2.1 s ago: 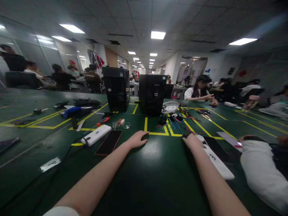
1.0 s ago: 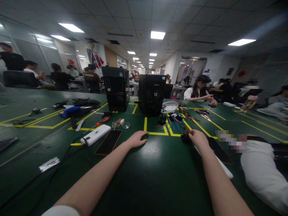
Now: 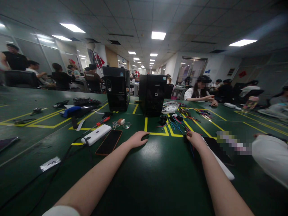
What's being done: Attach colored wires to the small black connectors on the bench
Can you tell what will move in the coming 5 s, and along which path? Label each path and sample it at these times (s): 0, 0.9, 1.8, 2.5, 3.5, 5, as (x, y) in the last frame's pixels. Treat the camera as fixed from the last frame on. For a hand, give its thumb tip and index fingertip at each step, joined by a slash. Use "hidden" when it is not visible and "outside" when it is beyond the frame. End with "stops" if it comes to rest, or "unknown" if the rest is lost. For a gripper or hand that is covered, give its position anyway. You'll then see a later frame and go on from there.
small black connector: (186, 139) (186, 139) (186, 139) (186, 139) (188, 139) (147, 137)
bunch of colored wires: (189, 136) (192, 139) (192, 140) (194, 141) (196, 144) (164, 141)
left hand: (147, 140)/(150, 133) (148, 140)/(151, 134) (148, 140)/(151, 134) (148, 140)/(151, 135) (149, 140)/(151, 136) (145, 131)/(147, 131)
right hand: (188, 136)/(186, 134) (194, 138)/(191, 135) (192, 140)/(190, 140) (196, 137)/(193, 135) (193, 138)/(190, 136) (147, 141)/(146, 136)

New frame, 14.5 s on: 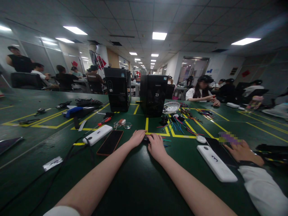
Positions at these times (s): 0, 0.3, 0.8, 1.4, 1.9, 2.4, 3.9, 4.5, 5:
bunch of colored wires: (165, 142) (165, 142) (165, 142) (166, 142) (164, 141) (164, 141) (155, 143) (151, 144) (152, 144)
left hand: (144, 132)/(147, 132) (144, 132)/(147, 131) (144, 132)/(147, 131) (142, 131)/(147, 130) (148, 141)/(149, 135) (148, 141)/(148, 135) (148, 142)/(148, 134) (148, 139)/(149, 133) (151, 141)/(153, 135)
right hand: (150, 144)/(147, 137) (150, 144)/(147, 137) (150, 144)/(147, 137) (149, 142)/(148, 137) (148, 138)/(146, 137) (151, 135)/(149, 135) (157, 134)/(155, 135) (150, 139)/(148, 135) (153, 137)/(151, 136)

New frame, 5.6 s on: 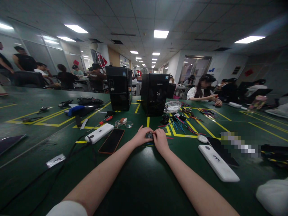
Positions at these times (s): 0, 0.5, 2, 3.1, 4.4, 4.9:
small black connector: (149, 136) (149, 136) (147, 132) (150, 134) (157, 138) (157, 141)
left hand: (152, 140)/(154, 133) (150, 138)/(150, 132) (147, 134)/(147, 128) (149, 139)/(152, 132) (150, 138)/(152, 135) (150, 140)/(152, 135)
right hand: (155, 134)/(153, 135) (158, 133)/(155, 133) (155, 149)/(154, 146) (152, 139)/(156, 131) (155, 140)/(161, 140) (155, 142)/(161, 141)

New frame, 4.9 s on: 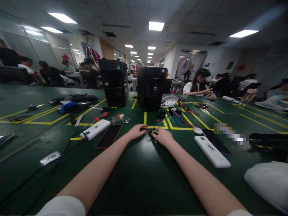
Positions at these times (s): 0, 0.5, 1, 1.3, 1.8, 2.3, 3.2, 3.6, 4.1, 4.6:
small black connector: (154, 131) (175, 136) (188, 137) (185, 136) stops
bunch of colored wires: (152, 134) (177, 136) (192, 133) (192, 130) (191, 131) (191, 131) (190, 135) stops
right hand: (152, 133)/(158, 132) (175, 137)/(180, 139) (190, 131)/(191, 134) (192, 130)/(193, 133) (191, 133)/(190, 134) (190, 133)/(189, 132) (187, 135)/(184, 132) (191, 132)/(189, 129) stops

